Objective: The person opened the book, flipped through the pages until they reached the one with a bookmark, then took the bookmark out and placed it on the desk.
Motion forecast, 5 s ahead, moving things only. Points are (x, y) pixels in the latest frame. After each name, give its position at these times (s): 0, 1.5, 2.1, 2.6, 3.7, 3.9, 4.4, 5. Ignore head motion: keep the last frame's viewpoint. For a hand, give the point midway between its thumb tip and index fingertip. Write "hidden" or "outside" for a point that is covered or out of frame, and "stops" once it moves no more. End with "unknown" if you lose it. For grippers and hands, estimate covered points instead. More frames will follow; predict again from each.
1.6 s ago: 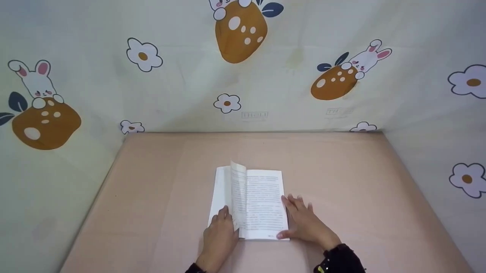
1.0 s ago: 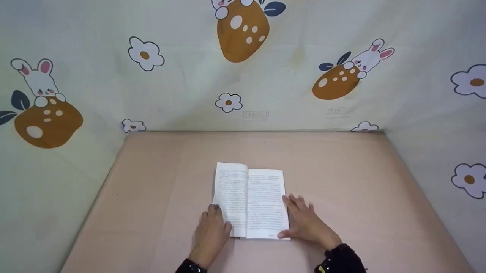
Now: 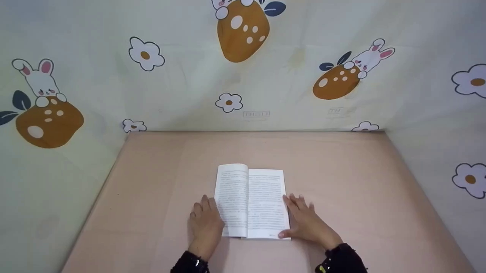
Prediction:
left hand: (211, 212) (251, 216) (250, 217) (251, 222) (248, 219) stops

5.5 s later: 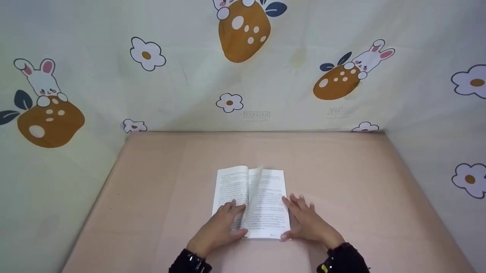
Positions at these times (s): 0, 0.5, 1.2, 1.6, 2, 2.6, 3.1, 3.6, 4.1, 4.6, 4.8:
left hand: (243, 221) (233, 212) (219, 220) (219, 225) (217, 212) (241, 220) (250, 217) (262, 229) (262, 229) unknown

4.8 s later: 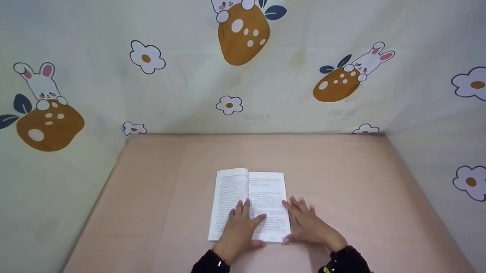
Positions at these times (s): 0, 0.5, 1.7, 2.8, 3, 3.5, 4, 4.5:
left hand: (262, 233) (263, 233) (261, 229) (253, 220) (251, 215) (249, 215) (239, 216) (224, 223)

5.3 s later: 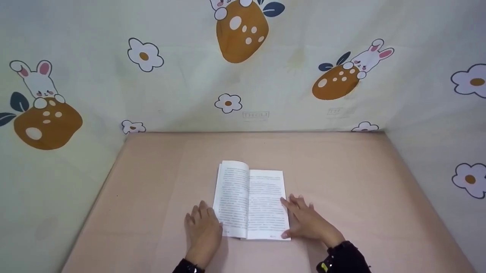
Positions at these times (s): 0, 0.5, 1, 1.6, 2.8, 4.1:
left hand: (212, 219) (234, 218) (240, 218) (249, 217) (259, 230) (256, 226)

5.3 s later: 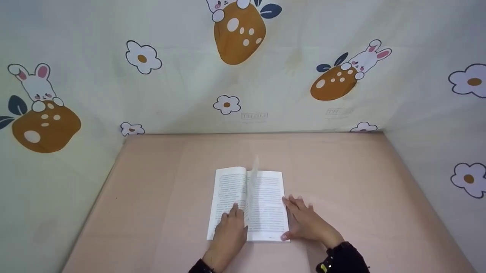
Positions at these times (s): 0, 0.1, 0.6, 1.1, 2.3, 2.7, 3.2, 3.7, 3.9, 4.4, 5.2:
left hand: (240, 220) (240, 219) (236, 219) (222, 220) (210, 216) (232, 212) (237, 210) (244, 213) (249, 214) (261, 229) (261, 230)

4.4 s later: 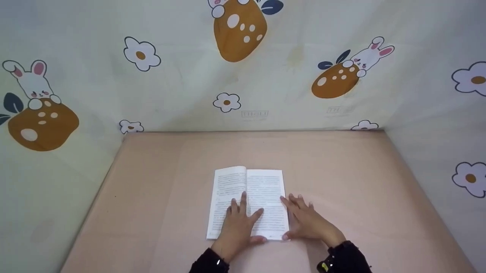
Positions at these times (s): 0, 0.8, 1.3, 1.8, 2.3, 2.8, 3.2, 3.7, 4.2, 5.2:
left hand: (261, 228) (261, 229) (259, 229) (258, 228) (255, 228) (250, 219) (244, 215) (232, 216) (228, 216) (217, 222)

